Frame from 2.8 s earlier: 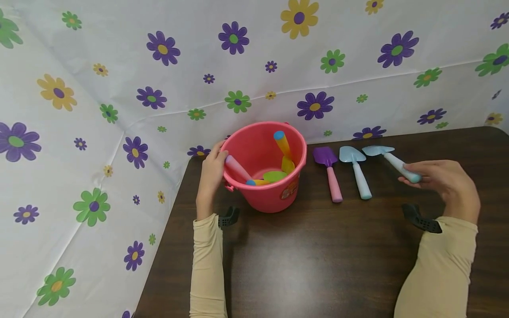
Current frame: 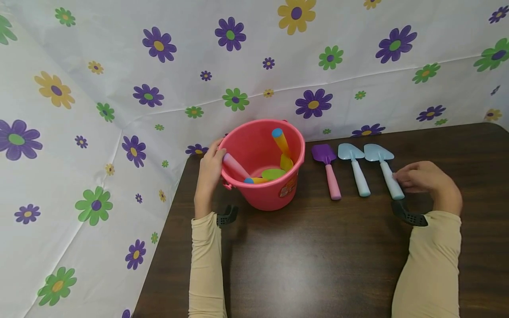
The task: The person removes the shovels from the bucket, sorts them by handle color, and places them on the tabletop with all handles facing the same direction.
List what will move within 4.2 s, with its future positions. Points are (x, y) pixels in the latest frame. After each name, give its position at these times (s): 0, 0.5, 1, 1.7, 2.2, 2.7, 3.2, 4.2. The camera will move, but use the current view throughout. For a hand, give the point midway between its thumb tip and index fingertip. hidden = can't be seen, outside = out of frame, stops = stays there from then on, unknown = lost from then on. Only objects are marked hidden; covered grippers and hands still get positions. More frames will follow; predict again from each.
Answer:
right hand: (403, 176) (413, 161) (410, 140) (400, 116) (384, 112) (352, 114) (329, 117) (298, 122)

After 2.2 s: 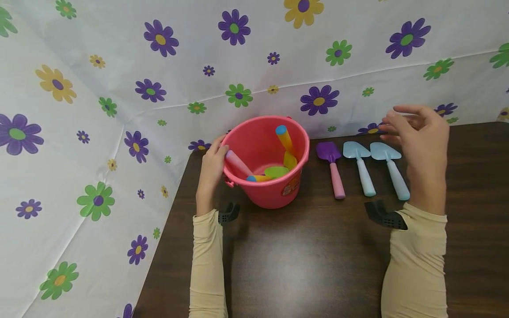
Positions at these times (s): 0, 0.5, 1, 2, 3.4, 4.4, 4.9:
right hand: (394, 110) (360, 112) (336, 115) (303, 119) (253, 135) (239, 162) (239, 172)

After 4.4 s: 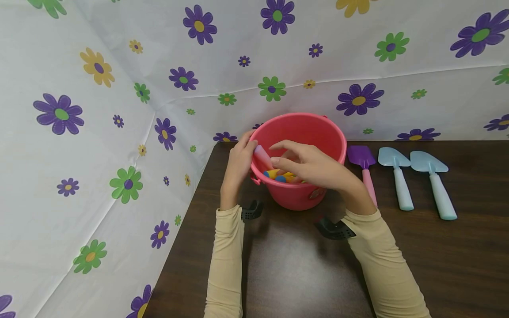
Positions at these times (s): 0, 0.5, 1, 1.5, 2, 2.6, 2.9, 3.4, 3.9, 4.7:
green toy shovel with yellow handle: (293, 178) (292, 180) (297, 175) (315, 148) (319, 151) (316, 154) (312, 154) (324, 142) (338, 131) (375, 112)
yellow toy shovel with blue tip: (278, 173) (278, 173) (287, 169) (304, 153) (312, 150) stops
right hand: (271, 160) (271, 170) (284, 165) (308, 142) (321, 141) (318, 147) (322, 141) (348, 125) (376, 112) (440, 95)

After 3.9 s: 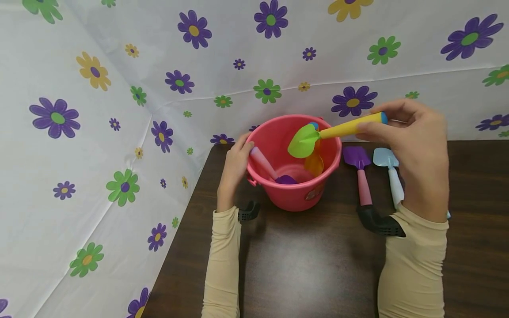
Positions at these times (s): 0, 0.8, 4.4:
green toy shovel with yellow handle: (332, 133) (369, 115) (500, 163)
right hand: (367, 115) (429, 98) outside

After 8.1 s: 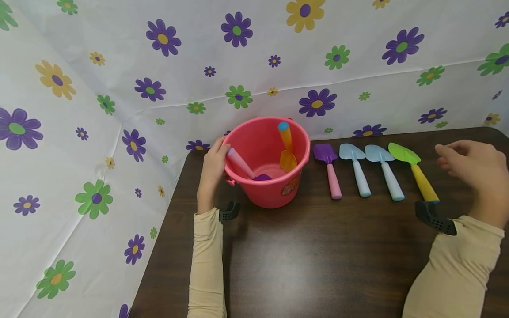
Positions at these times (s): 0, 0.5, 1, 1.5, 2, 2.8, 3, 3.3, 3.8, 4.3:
purple toy shovel with pink handle: (249, 171) (249, 171) (249, 171) (249, 171) (249, 171) (249, 171) (249, 171) (250, 169) (252, 165) (259, 162)
right hand: (454, 150) (441, 129) (430, 114) (408, 114) (386, 113) (360, 112) (354, 114) (350, 116) stops

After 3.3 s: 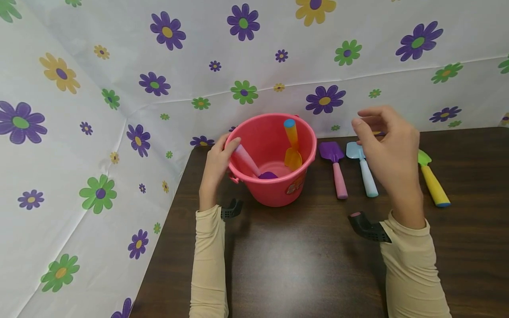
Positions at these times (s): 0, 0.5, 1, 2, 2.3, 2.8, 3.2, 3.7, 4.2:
purple toy shovel with pink handle: (254, 167) (257, 163) (263, 160) stops
right hand: (360, 114) (356, 116) (357, 117) (328, 124) (315, 125) (303, 125) (298, 122) (297, 118) (293, 117)

